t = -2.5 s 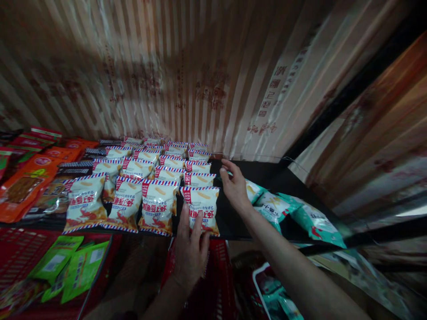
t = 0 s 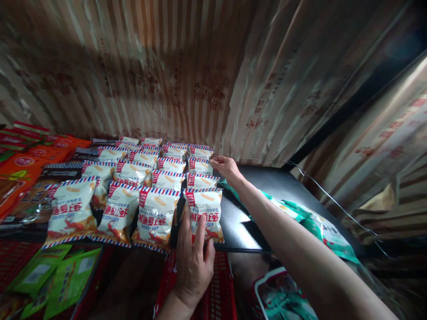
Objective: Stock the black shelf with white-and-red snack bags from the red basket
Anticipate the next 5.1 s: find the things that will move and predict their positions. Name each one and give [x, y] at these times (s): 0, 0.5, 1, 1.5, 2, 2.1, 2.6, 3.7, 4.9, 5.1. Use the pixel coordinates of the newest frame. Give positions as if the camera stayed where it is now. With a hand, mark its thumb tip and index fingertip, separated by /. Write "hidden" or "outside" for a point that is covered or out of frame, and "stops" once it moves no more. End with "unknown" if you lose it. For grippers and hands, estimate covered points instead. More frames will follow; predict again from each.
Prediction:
white-and-red snack bag: [205, 213] [205, 212] [203, 208] [202, 207] [202, 205] [202, 205] [203, 204] [200, 201] [200, 205] [202, 204]
left hand: [204, 238]/[203, 215] [204, 238]/[203, 214] [200, 232]/[205, 213] [195, 233]/[202, 212] [204, 234]/[200, 210] [202, 233]/[200, 209] [198, 232]/[197, 211] [195, 250]/[203, 228] [196, 264]/[199, 236] [195, 260]/[199, 232]
right hand: [208, 160]/[210, 163] [209, 176]/[211, 180] [208, 170]/[209, 176] [223, 180]/[219, 170] [217, 185]/[218, 173] [219, 185]/[217, 174] [212, 200]/[224, 183] [211, 208]/[225, 190] [207, 218]/[218, 197] [208, 218]/[220, 198]

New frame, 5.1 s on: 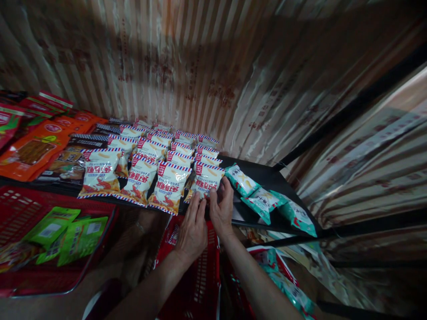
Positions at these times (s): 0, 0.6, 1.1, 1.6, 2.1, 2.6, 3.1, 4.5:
white-and-red snack bag: [169, 187] [169, 187] [169, 187] [167, 184] [164, 184] [159, 187] [159, 191] [159, 191]
left hand: [199, 220]/[205, 200] [198, 219]/[204, 201] [179, 221]/[188, 210] [165, 213]/[169, 203] [161, 211]/[168, 204] [158, 211]/[165, 207] [143, 204]/[148, 199] [138, 198]/[141, 191]
right hand: [213, 190]/[223, 178] [211, 189]/[224, 176] [192, 186]/[195, 167] [172, 185]/[171, 166] [166, 183]/[165, 167] [152, 176]/[147, 163] [139, 168]/[145, 165] [141, 155]/[140, 158]

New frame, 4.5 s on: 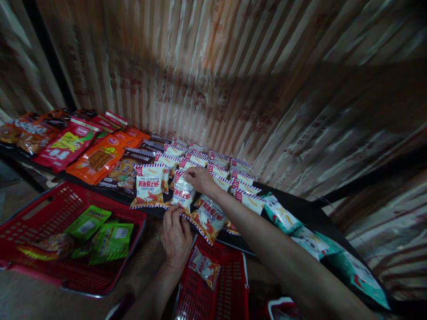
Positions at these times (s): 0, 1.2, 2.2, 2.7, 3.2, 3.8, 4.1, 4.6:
white-and-red snack bag: [209, 218] [217, 220] [218, 215] [220, 217] stops
left hand: [181, 218]/[184, 212] [222, 237]/[216, 215] [215, 229]/[209, 212] [213, 229]/[209, 212] [213, 228]/[208, 210] [211, 226]/[202, 208] stops
right hand: [186, 176]/[183, 179] [184, 172]/[181, 175] [188, 174]/[185, 177] [190, 175]/[187, 177] [189, 171]/[187, 174] [196, 165]/[191, 165] [197, 163]/[190, 161] [204, 159]/[198, 158]

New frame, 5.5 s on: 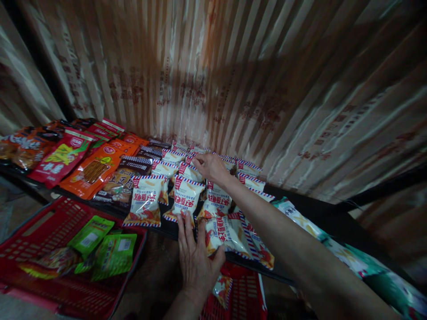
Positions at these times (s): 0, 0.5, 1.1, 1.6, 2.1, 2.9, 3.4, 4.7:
left hand: [215, 242]/[204, 220] [216, 243]/[204, 221] [216, 244]/[203, 220] [216, 245]/[204, 223] [217, 245]/[205, 224] [217, 251]/[204, 227] [217, 252]/[206, 229] [212, 254]/[210, 234]
right hand: [195, 161]/[196, 166] [191, 183]/[191, 181] [193, 181]/[191, 183] [198, 182]/[193, 180] [237, 273]/[233, 281] [246, 257]/[242, 257] [240, 257]/[239, 253] [248, 240]/[243, 249]

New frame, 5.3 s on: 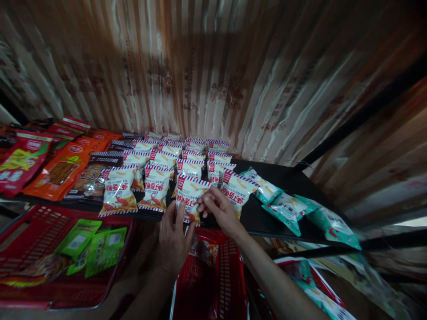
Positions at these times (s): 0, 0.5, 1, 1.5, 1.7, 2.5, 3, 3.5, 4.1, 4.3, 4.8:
white-and-red snack bag: [236, 193] [236, 193] [232, 196] [227, 194] [223, 194] [221, 194] [220, 194] [226, 191] stops
left hand: [190, 222]/[183, 203] [188, 216]/[185, 199] [189, 217]/[180, 201] [192, 217]/[190, 203] [193, 218]/[190, 203] [193, 218]/[190, 203] [195, 218]/[194, 201] [191, 216]/[186, 199] [188, 216]/[189, 200] stops
right hand: [204, 198]/[202, 194] [205, 200]/[210, 180] [237, 211]/[244, 196] [228, 210]/[240, 193] [226, 210]/[234, 192] [223, 211]/[235, 191] [220, 211]/[228, 194] [195, 189]/[185, 175] [195, 189]/[187, 183] [193, 188]/[188, 179] [172, 178]/[173, 166]

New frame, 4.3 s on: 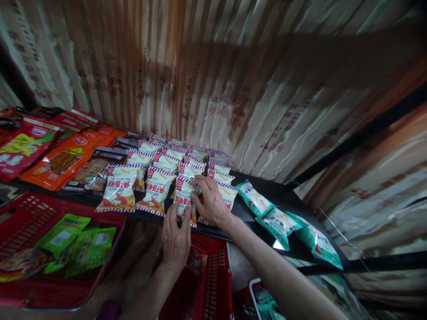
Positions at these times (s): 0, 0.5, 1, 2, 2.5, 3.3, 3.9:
white-and-red snack bag: [186, 198] [186, 196] [184, 198] [166, 206] stops
white-and-red snack bag: [156, 190] [156, 190] [156, 190] [156, 190] [154, 187] [152, 187] [148, 194]
left hand: [186, 222]/[190, 207] [185, 219]/[189, 208] [184, 221]/[190, 207] [167, 224]/[170, 210] [157, 219]/[159, 206] [159, 219]/[159, 201] [134, 218]/[131, 205]
right hand: [195, 193]/[191, 184] [175, 181]/[177, 170] [177, 181]/[180, 169] [163, 179]/[163, 169] [159, 172]/[161, 174] [154, 177]/[152, 171] [129, 173]/[126, 166]

